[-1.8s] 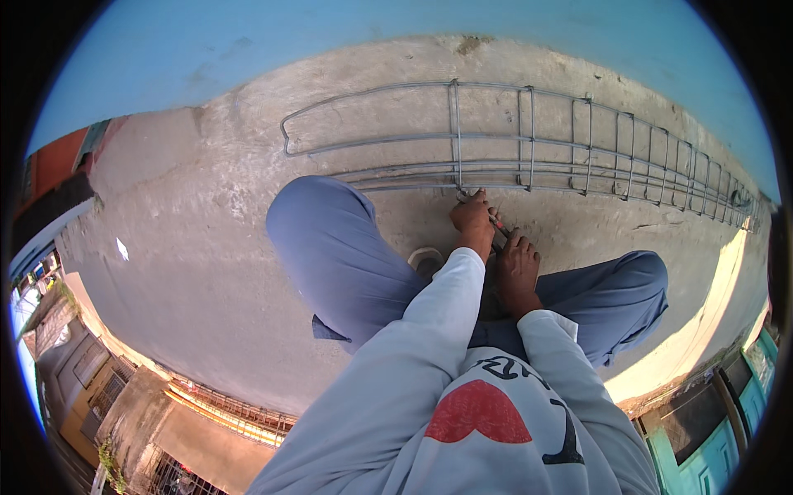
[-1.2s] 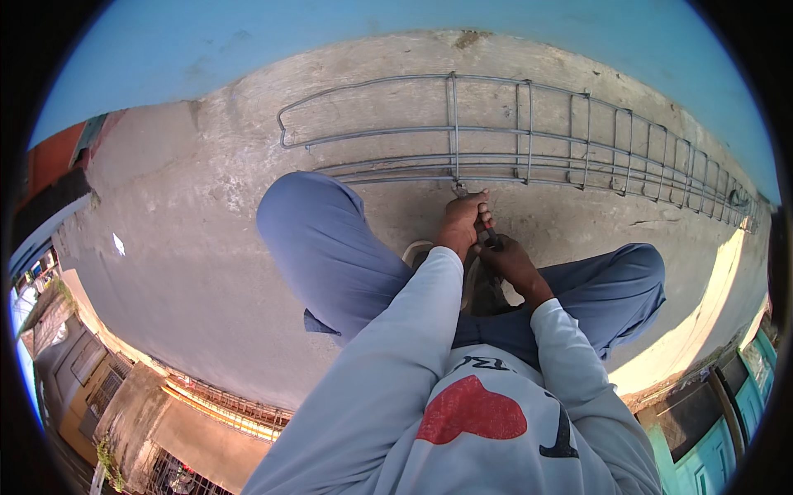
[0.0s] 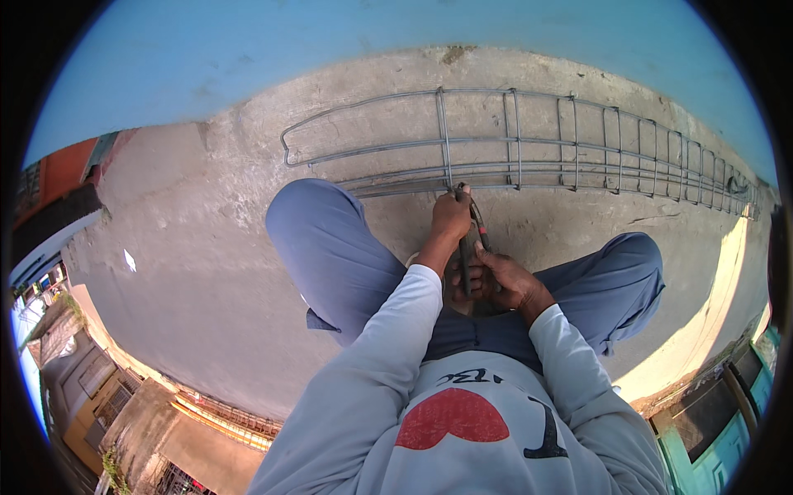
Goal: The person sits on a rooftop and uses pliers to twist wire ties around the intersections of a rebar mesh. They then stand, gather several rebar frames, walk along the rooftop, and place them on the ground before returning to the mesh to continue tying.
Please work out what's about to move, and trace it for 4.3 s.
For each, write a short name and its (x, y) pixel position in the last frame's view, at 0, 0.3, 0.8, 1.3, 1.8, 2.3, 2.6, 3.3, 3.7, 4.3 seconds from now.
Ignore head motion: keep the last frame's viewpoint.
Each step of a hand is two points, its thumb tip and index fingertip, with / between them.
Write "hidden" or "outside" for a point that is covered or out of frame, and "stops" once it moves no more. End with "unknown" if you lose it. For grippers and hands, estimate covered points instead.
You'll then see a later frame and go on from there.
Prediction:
pliers with red and black handles: (471, 226) (525, 187) (561, 143) stops
white foam block: hidden hidden hidden hidden hidden hidden (339, 317) (334, 307) (329, 290) (330, 283)
short piece of tie wire: hidden hidden (490, 153) (472, 160) (690, 130) hidden hidden hidden hidden hidden
left hand: (469, 188)/(468, 208) (453, 149)/(478, 163) (485, 136)/(493, 132) (471, 141)/(473, 143) (455, 117)/(451, 114) (375, 84)/(372, 82) (317, 185)/(318, 187) (352, 275)/(317, 284) (366, 266)/(322, 262) (354, 261)/(321, 262)
right hand: (479, 241)/(465, 261) (519, 200)/(515, 210) (488, 162)/(479, 171) (485, 170)/(484, 170) (685, 163)/(672, 158) (701, 139)/(694, 135) (604, 164)/(604, 156) (596, 177)/(595, 167) (594, 177)/(593, 169) (573, 118)/(572, 109)

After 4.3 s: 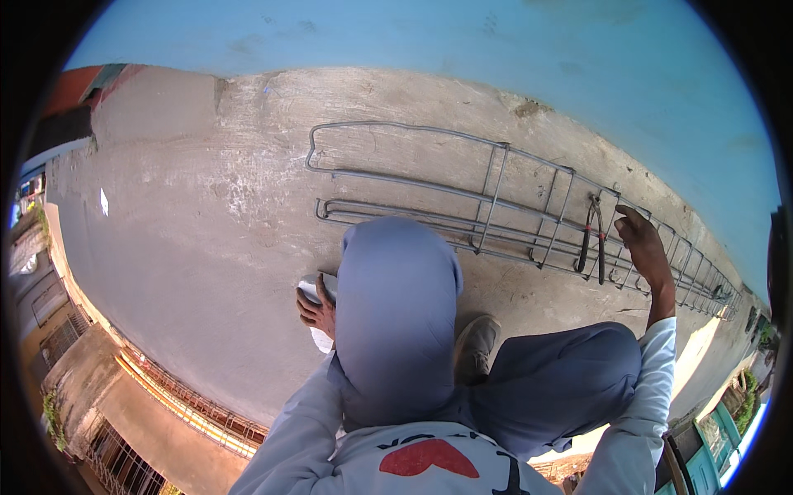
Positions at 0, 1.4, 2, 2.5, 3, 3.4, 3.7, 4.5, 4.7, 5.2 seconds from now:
white foam block: (321, 309) (332, 322) stops
left hand: (346, 285)/(311, 277) (405, 342)/(390, 324) outside/(274, 488) outside outside outside outside (210, 489)/(217, 483) (202, 491)/(208, 485) (177, 458)/(179, 456)
right hand: (617, 223)/(616, 209) (516, 466)/(513, 461) (554, 474)/(560, 463) (644, 424)/(638, 407) (696, 406)/(687, 385) (624, 456)/(616, 426) (476, 442)/(472, 430) (110, 365)/(111, 360) (82, 344)/(88, 335) (83, 364)/(87, 357)

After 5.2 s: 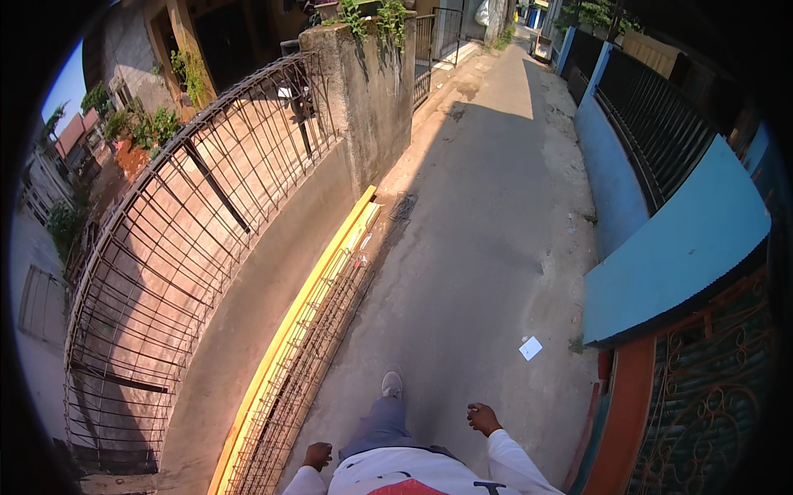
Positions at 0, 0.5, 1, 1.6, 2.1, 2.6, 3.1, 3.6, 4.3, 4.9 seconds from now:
left hand: (333, 454)/(330, 449) (364, 287)/(362, 287) (375, 318)/(376, 323) (366, 214)/(365, 221) (391, 214)/(391, 221) (425, 198)/(425, 204) (421, 200)/(420, 205) (419, 197)/(419, 202) (419, 197)/(421, 203) (413, 203)/(419, 208)
right hand: (467, 411)/(466, 408) (509, 406)/(507, 408) (509, 210)/(507, 213) (453, 191)/(453, 194) (435, 167)/(434, 171) (430, 184)/(427, 185) (407, 204)/(400, 204) (406, 208)/(401, 209) (403, 210)/(400, 211) (417, 206)/(415, 207)

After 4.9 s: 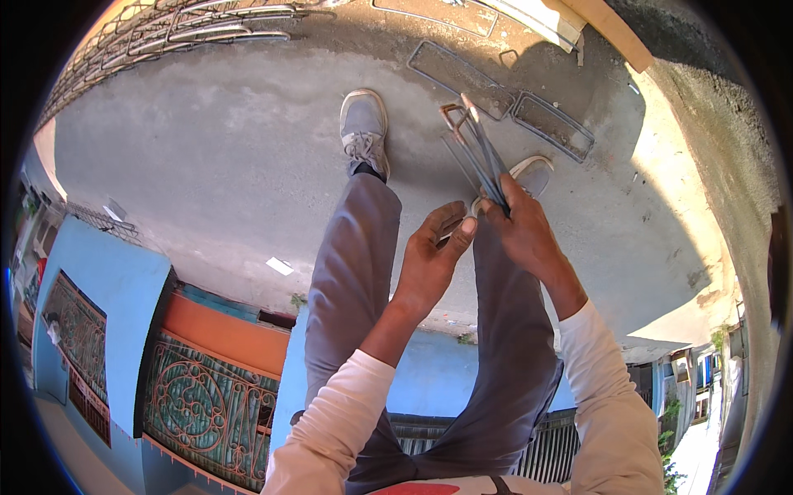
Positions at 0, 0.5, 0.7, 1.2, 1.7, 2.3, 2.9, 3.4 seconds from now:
large bunch of rectangular rebar frames: (475, 151) (372, 199) (374, 203) (377, 200) (382, 197) (372, 192) (355, 194) (338, 186)
small bunch of rectangular rebar frames: (553, 126) (553, 126) (553, 123) (551, 123) (465, 126) (352, 178) hidden hidden
rectangular rebar frame: (461, 79) (461, 79) (461, 79) (461, 79) (461, 79) (461, 79) (450, 52) (382, 189)
left hand: (473, 221)/(468, 215) (388, 195)/(394, 209) (390, 197)/(394, 209) (388, 193)/(393, 204) (396, 191)/(400, 196) (383, 188)/(394, 192) (356, 179)/(366, 185) (342, 180)/(343, 179)
right hand: (487, 204)/(494, 189) (535, 136)/(539, 129) (541, 131)/(539, 123) (541, 137)/(539, 128) (481, 161)/(484, 125) (451, 84)/(453, 76) (452, 72)/(455, 61) (421, 89)/(425, 85)

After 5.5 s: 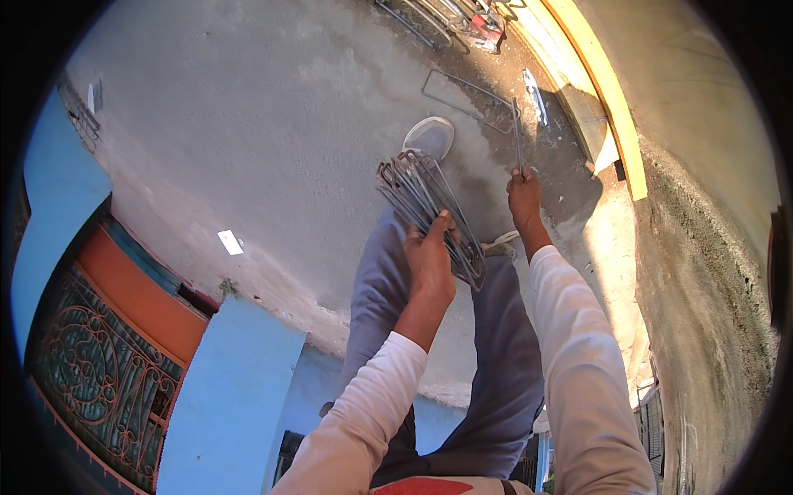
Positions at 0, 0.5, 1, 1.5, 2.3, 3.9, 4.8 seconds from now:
large bunch of rectangular rebar frames: (429, 218) (406, 200) (395, 193) (375, 189) (386, 252) (71, 279) hidden
rectangular rebar frame: (517, 139) (478, 161) hidden hidden hidden hidden hidden
rectangular rebar frame: (468, 101) (401, 100) (394, 115) (381, 121) (506, 191) hidden hidden
left hand: (448, 214)/(445, 214) (421, 199)/(417, 199) (402, 192)/(399, 193) (393, 188)/(389, 192) (389, 244)/(389, 246) (69, 280)/(72, 275) unknown
right hand: (516, 170)/(514, 175) (502, 201)/(494, 203) (435, 141)/(433, 138) (430, 144)/(431, 133) (535, 208)/(540, 204) unknown

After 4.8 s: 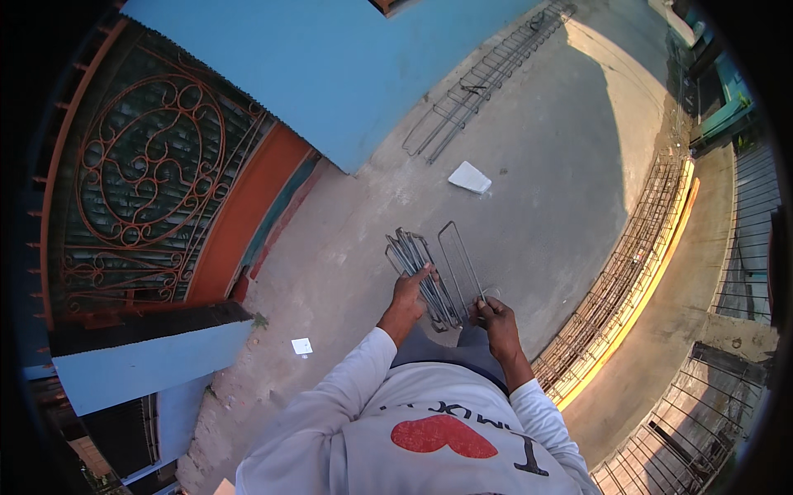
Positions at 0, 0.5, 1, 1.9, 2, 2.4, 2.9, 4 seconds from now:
large bunch of rectangular rebar frames: (423, 278) (435, 214) (467, 105) (499, 49) (496, 39) (533, 0) (552, 2) outside
rectangular rebar frame: (462, 270) (565, 231) (610, 165) (644, 98) (629, 93) (626, 118) (639, 85) (644, 50)
left hand: (430, 270)/(429, 269) (430, 197)/(431, 197) (463, 92)/(464, 96) (490, 41)/(494, 40) (492, 32)/(497, 31) outside (553, 0)/(551, 2) outside
right hand: (479, 305)/(473, 308) (571, 248)/(566, 250) (583, 318)/(581, 324) (644, 103)/(642, 109) (638, 103)/(638, 109) (629, 121)/(629, 124) (642, 88)/(642, 91) (648, 52)/(649, 55)

